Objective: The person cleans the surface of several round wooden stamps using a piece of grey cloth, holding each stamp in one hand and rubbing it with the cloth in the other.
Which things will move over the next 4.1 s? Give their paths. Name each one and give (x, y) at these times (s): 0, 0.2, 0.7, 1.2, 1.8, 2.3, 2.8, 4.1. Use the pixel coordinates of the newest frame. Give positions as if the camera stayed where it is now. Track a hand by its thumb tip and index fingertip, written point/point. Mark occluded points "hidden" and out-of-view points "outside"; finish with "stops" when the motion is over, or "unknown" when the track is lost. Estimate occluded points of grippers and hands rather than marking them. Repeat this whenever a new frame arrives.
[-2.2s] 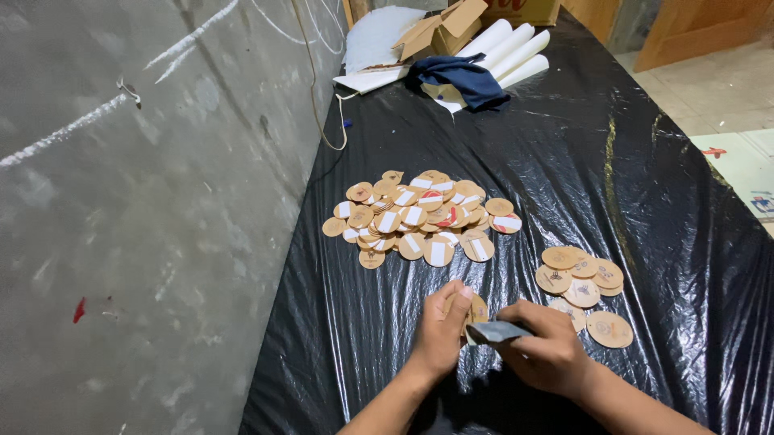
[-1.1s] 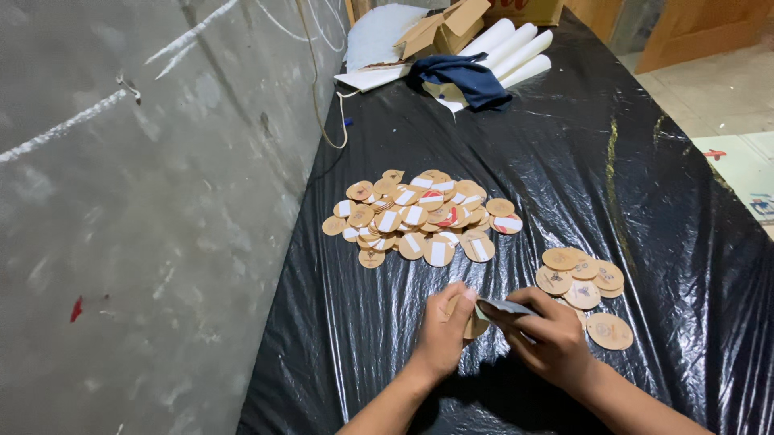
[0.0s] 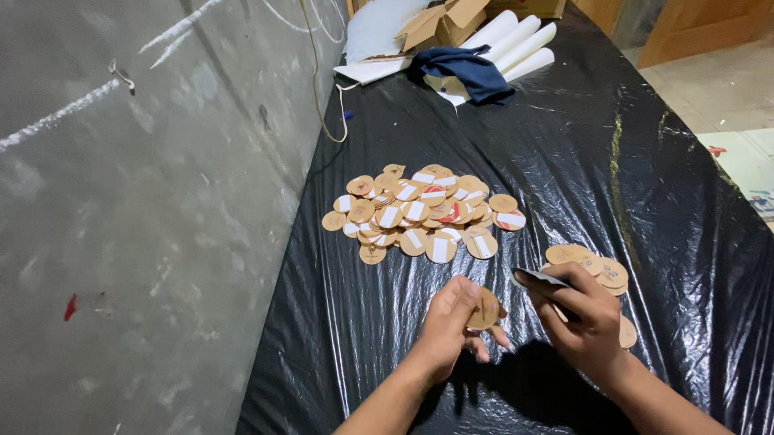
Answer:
round tan wooden disc with dark emblem: (480, 308) (463, 293) (473, 290) (478, 295) (482, 289) (483, 289) (482, 294) (480, 295)
folded grey cloth: (539, 280) (545, 273) (521, 299) (524, 299) (518, 313) (516, 319) (515, 320) (520, 310)
left hand: (477, 283)/(484, 300) (480, 297)/(469, 286) (491, 303)/(488, 284) (486, 302)/(497, 294) (480, 295)/(486, 314) (480, 292)/(496, 295) (480, 296)/(495, 289) (477, 293)/(495, 286)
right hand: (540, 295)/(536, 292) (546, 287)/(536, 279) (513, 313)/(524, 314) (518, 308)/(526, 307) (512, 322)/(524, 318) (511, 327)/(526, 328) (512, 331)/(529, 331) (518, 317)/(523, 317)

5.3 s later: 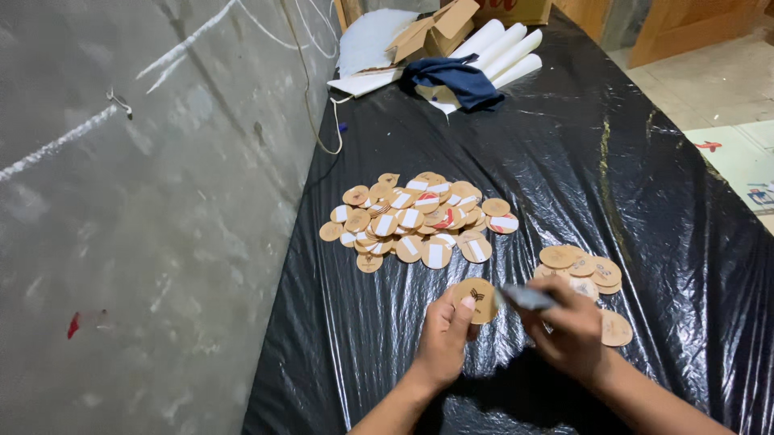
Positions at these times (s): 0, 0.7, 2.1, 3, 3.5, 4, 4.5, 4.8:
folded grey cloth: (526, 297) (519, 303) (496, 322) (519, 296) (509, 298) (511, 302) (522, 302) (507, 332)
left hand: (470, 299)/(490, 295) (473, 299)/(493, 290) (460, 290)/(476, 287) (477, 297)/(481, 280) (468, 295)/(482, 291) (471, 298)/(488, 292) (479, 306)/(498, 305) (476, 304)/(493, 301)
right hand: (519, 311)/(529, 312) (517, 318)/(523, 322) (493, 332)/(507, 330) (514, 309)/(528, 313) (511, 319)/(514, 314) (513, 322)/(514, 315) (525, 315)/(522, 317) (504, 347)/(514, 335)

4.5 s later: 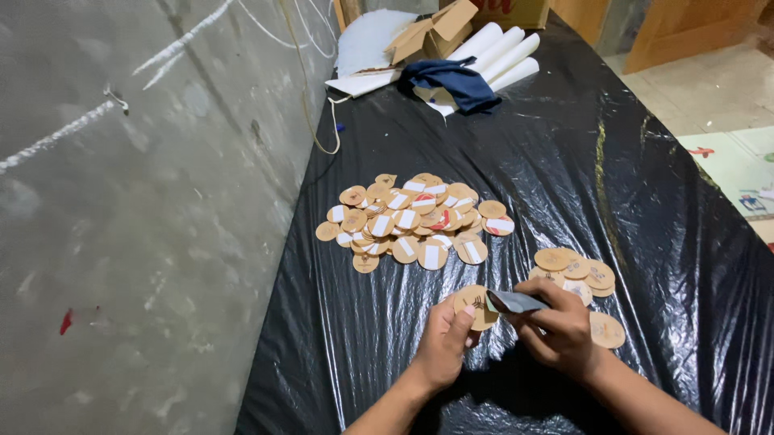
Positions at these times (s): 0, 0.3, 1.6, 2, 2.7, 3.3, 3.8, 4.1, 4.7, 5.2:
folded grey cloth: (515, 303) (501, 333) (509, 322) (503, 331) (520, 289) (511, 319) (503, 331) (516, 295) (509, 321) (519, 310)
right hand: (519, 317)/(516, 318) (498, 347)/(507, 336) (511, 341)/(513, 333) (499, 345)/(506, 335) (519, 311)/(515, 313) (510, 338)/(517, 326) (502, 342)/(521, 343) (518, 312)/(520, 321) (506, 336)/(512, 328) (513, 323)/(525, 331)

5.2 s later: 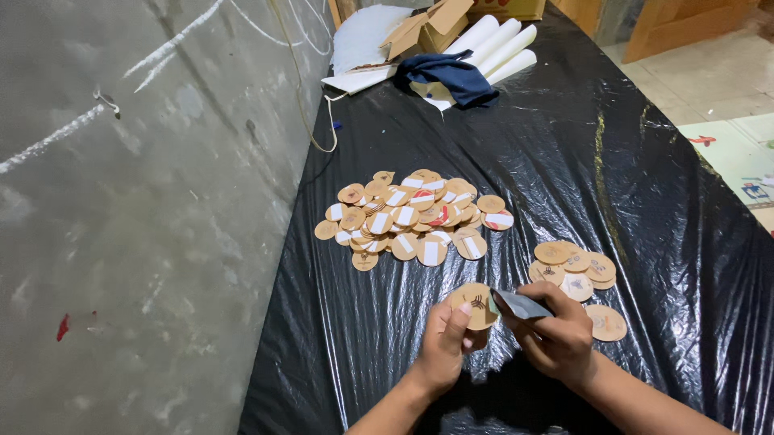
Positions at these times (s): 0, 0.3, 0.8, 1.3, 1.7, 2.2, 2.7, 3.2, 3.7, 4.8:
round tan wooden disc with dark emblem: (474, 306) (471, 302) (477, 307) (481, 310) (470, 312) (465, 312) (465, 312) (463, 310) (479, 324) (474, 320)
folded grey cloth: (519, 304) (499, 340) (517, 322) (524, 326) (509, 331) (500, 338) (494, 344) (503, 323) (516, 306) (513, 315)
left hand: (471, 305)/(491, 309) (463, 298)/(483, 295) (471, 304)/(494, 312) (472, 305)/(501, 308) (461, 305)/(487, 322) (461, 302)/(483, 314) (460, 304)/(476, 326) (459, 300)/(483, 319) (477, 312)/(498, 334) (467, 308)/(486, 335)
right hand: (513, 318)/(525, 326) (494, 346)/(503, 342) (516, 339)/(530, 333) (515, 334)/(529, 333) (504, 338)/(512, 330) (495, 344)/(509, 342) (490, 355)/(504, 348) (502, 338)/(516, 334) (523, 322)/(505, 313) (521, 333)/(513, 330)

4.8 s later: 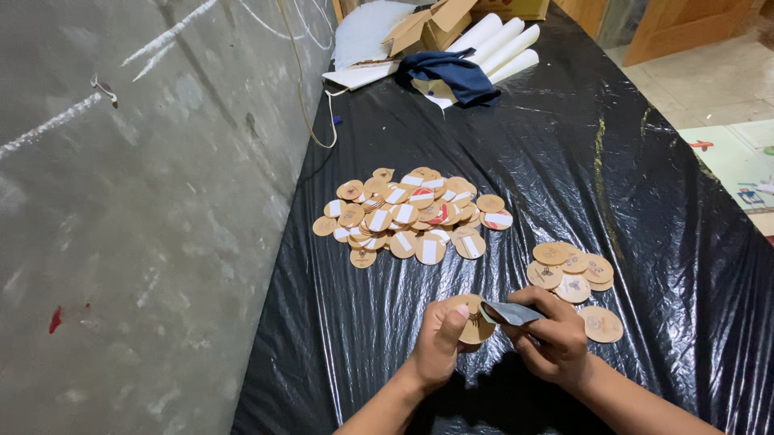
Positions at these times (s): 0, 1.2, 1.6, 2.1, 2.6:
round tan wooden disc with dark emblem: (472, 319) (478, 334) (485, 343) (477, 339) (447, 298)
left hand: (464, 307)/(483, 334) (478, 319)/(475, 343) (485, 324)/(484, 351) (474, 321)/(466, 345) (438, 294)/(463, 297)

